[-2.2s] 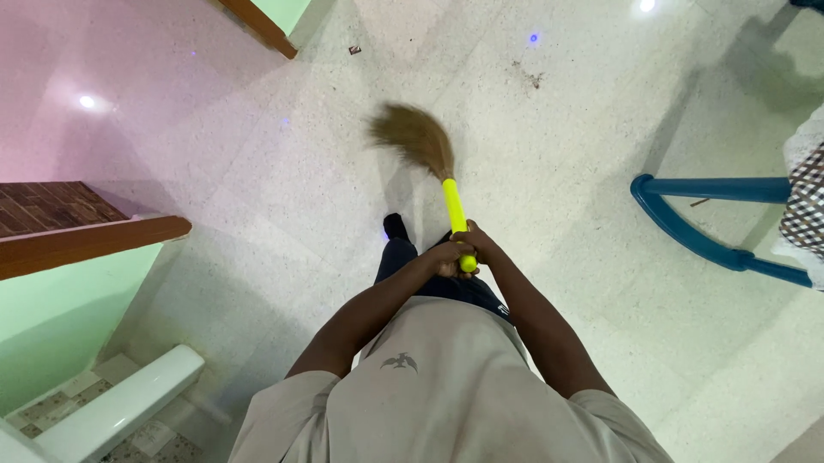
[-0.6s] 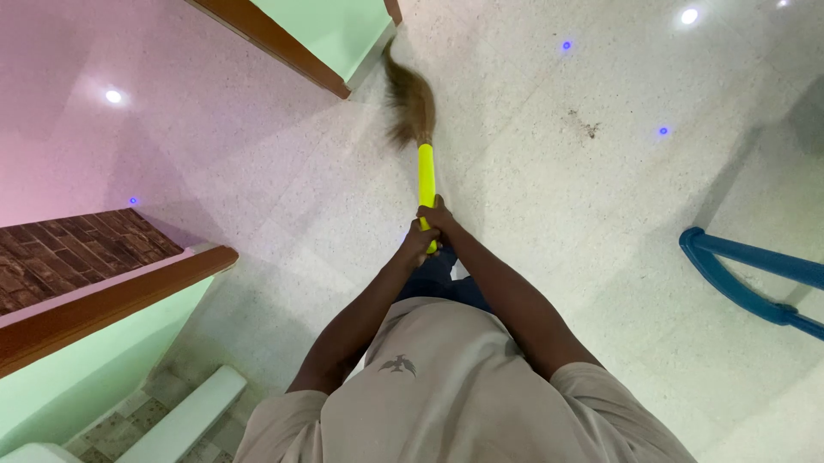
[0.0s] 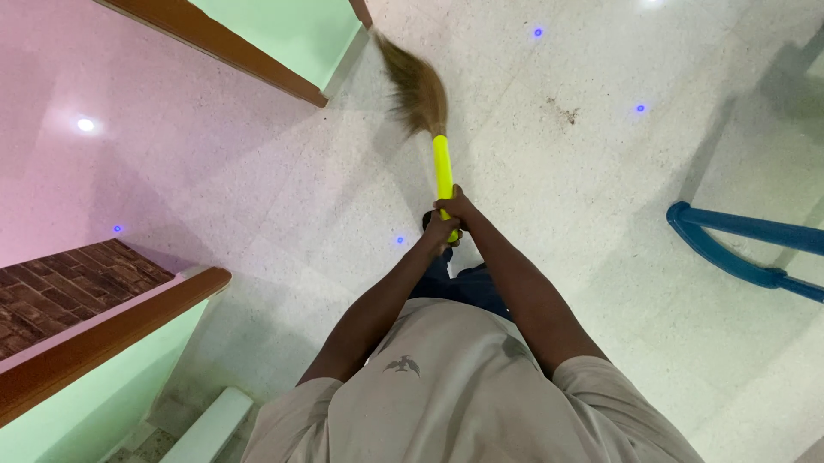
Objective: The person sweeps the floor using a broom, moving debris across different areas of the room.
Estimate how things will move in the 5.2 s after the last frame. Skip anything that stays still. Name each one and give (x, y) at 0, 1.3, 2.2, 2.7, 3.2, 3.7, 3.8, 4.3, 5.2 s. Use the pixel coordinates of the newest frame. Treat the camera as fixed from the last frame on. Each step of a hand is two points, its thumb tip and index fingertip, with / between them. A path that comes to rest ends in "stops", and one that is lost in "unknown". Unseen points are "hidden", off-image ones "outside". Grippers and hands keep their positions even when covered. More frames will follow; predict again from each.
grass broom with neon yellow handle: (439, 136) (564, 180) (652, 220) (637, 153) (559, 167) (571, 90) (543, 102) (613, 44) outside
left hand: (461, 221)/(452, 211) (611, 266)/(611, 265) (700, 291)/(697, 296) (651, 271)/(642, 259) (610, 230)/(612, 234) (604, 209)/(587, 199) (601, 198)/(598, 198) (601, 149)/(596, 148) (618, 92)/(610, 96)
right hand: (432, 203)/(444, 188) (575, 249)/(581, 221) (650, 271)/(655, 257) (619, 242)/(638, 211) (573, 222)/(570, 202) (568, 187)/(583, 153) (558, 183)/(565, 150) (572, 126)/(597, 111) (586, 71)/(606, 55)

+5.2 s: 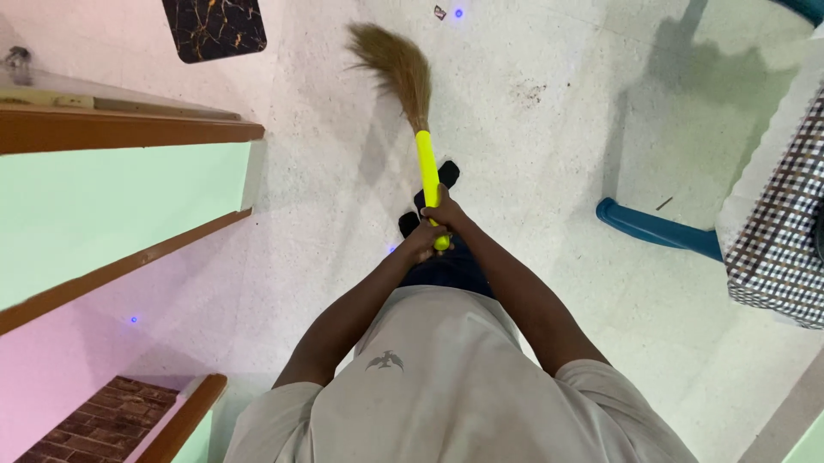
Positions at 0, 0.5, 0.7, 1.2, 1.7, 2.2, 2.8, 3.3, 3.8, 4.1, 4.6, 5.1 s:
grass broom with neon yellow handle: (422, 131) (412, 108) (453, 78) (391, 15) outside outside outside outside outside outside outside outside
left hand: (449, 226)/(448, 223) (460, 180)/(463, 182) (474, 171)/(472, 166) (457, 128)/(440, 118) (427, 53)/(424, 53) (423, 47)/(425, 52) (420, 4)/outside outside outside outside outside outside
right hand: (419, 210)/(439, 179) (424, 169)/(439, 145) (444, 150)/(463, 130) (418, 116)/(431, 85) (395, 36)/(420, 23) (382, 34)/(401, 13) outside outside outside outside outside outside

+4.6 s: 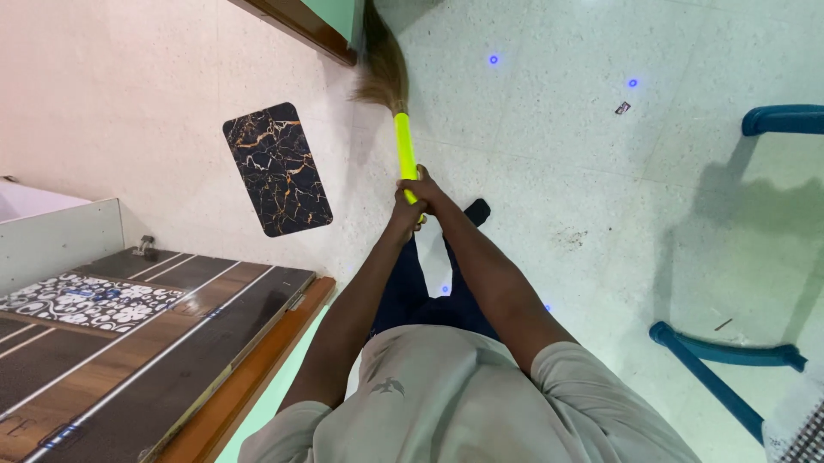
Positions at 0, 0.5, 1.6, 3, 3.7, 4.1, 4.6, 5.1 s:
grass broom with neon yellow handle: (400, 114) (400, 124) (405, 107) (388, 156) (417, 170) (503, 201) (470, 264) (560, 288)
left hand: (425, 205)/(407, 188) (376, 256)/(368, 225) (372, 205)/(370, 185) (393, 227)/(395, 222) (418, 257)/(419, 245) (451, 286)/(452, 267) (475, 331)/(474, 332) (462, 365)/(471, 323)
right hand: (397, 182)/(416, 164) (363, 221)/(394, 201) (362, 171)/(390, 161) (368, 204)/(382, 199) (396, 228)/(414, 218) (443, 251)/(471, 240) (452, 296)/(462, 292) (474, 324)/(496, 318)

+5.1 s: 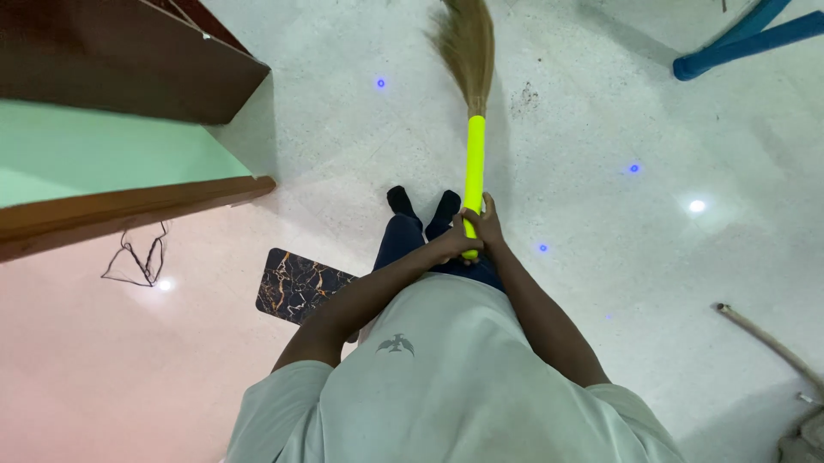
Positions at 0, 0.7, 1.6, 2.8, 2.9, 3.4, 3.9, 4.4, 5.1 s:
grass broom with neon yellow handle: (476, 117) (503, 150) (453, 91) (476, 48) (464, 59) outside outside outside outside
clump of dirt and crumbs: (527, 96) hidden outside outside stops
left hand: (482, 244)/(462, 214) (484, 222)/(476, 208) (421, 161)/(418, 154) (423, 123)/(422, 114) (423, 117)/(423, 113) (466, 85)/(456, 65) (500, 61)/(494, 54) (521, 48)/(514, 37) (586, 12)/(587, 1)
right hand: (463, 212)/(481, 193) (466, 193)/(474, 193) (409, 131)/(414, 139) (419, 100)/(437, 106) (412, 93)/(416, 105) (453, 49)/(473, 43) (485, 35)/(498, 47) (514, 12)/(532, 16) outside

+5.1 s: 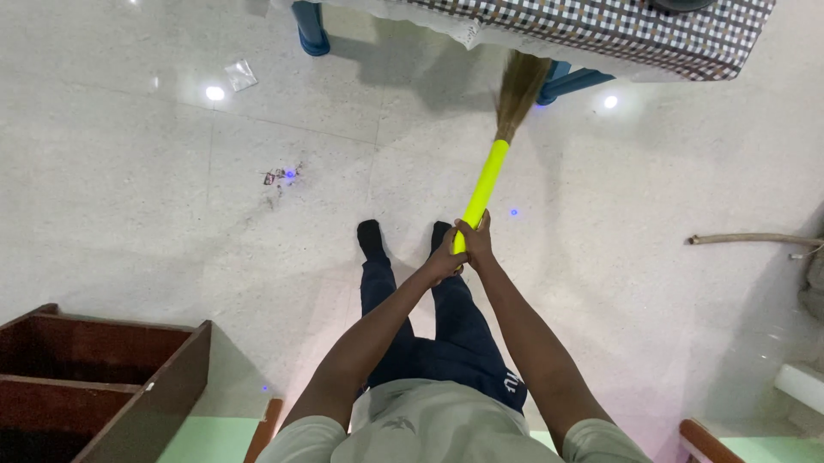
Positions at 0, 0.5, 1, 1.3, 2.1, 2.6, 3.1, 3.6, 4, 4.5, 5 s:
grass broom with neon yellow handle: (501, 141) (477, 136) (499, 127) (509, 130) (461, 172) (393, 232) (378, 270) (326, 237) (291, 224) (322, 234) (277, 209)
small brown stick: hidden hidden hidden (456, 50) (336, 99) (199, 200) stops
left hand: (469, 257)/(460, 229) (481, 257)/(463, 231) (502, 202)/(489, 186) (509, 240)/(490, 215) (497, 284)/(473, 262) (452, 311)/(431, 297) (411, 340)/(404, 328) (381, 329)/(364, 313) (363, 295)/(347, 285) (358, 304)/(360, 298) (389, 278)/(367, 273)
right hand: (457, 222)/(476, 207) (465, 229)/(481, 209) (487, 181)/(496, 174) (495, 213)/(507, 196) (470, 259)/(476, 239) (418, 297)/(422, 279) (381, 329)/(394, 312) (348, 314)/(357, 288) (326, 287)/(333, 267) (333, 295)/(340, 293) (362, 264)/(357, 239)

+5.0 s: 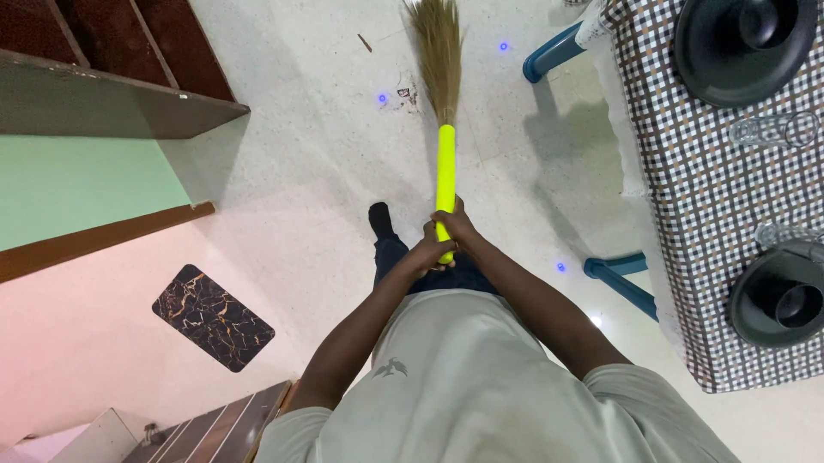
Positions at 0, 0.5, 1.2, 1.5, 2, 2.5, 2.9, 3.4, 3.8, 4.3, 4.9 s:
grass broom with neon yellow handle: (447, 126) (429, 161) (558, 219) (569, 158) (470, 136) (447, 148) (407, 181) (344, 144) (302, 166) (370, 92) (412, 102)
small dark red and white wrapper: (403, 93) (403, 93) (403, 93) (403, 93) (403, 93) (403, 93) (403, 93) (286, 104) (279, 94) stops
small brown stick: (364, 42) (364, 42) (364, 42) (364, 42) (364, 42) (364, 42) (364, 42) (238, 89) (291, 22) stops
clump of dirt and crumbs: (411, 103) (411, 103) (411, 103) (411, 103) (411, 103) (411, 103) (411, 103) (295, 108) (288, 88) stops
left hand: (455, 242)/(437, 222) (444, 237)/(427, 226) (517, 260)/(510, 249) (527, 233)/(524, 227) (483, 243)/(467, 227) (455, 210)/(441, 205) (388, 245)/(389, 245) (357, 236)/(350, 226) (389, 219)/(391, 214) (440, 160)/(440, 158) (472, 138)/(477, 139)
right hand: (434, 214)/(446, 198) (417, 213)/(419, 212) (512, 235)/(508, 238) (515, 205)/(533, 204) (457, 216)/(469, 198) (431, 197)/(433, 200) (369, 223)/(371, 228) (341, 212)/(357, 195) (354, 219)/(355, 198) (400, 163)/(410, 137) (438, 150)/(444, 139)

